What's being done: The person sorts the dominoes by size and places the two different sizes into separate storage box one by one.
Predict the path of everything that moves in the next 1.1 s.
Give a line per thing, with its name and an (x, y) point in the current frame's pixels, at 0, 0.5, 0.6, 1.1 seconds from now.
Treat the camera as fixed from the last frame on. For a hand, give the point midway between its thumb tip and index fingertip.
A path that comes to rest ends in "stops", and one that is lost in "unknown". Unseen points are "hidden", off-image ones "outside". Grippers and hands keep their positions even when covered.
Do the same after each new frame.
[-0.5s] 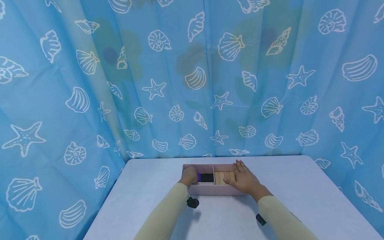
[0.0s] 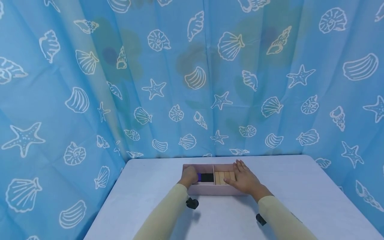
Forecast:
left hand: (198, 175) (198, 175) (199, 175) (197, 167)

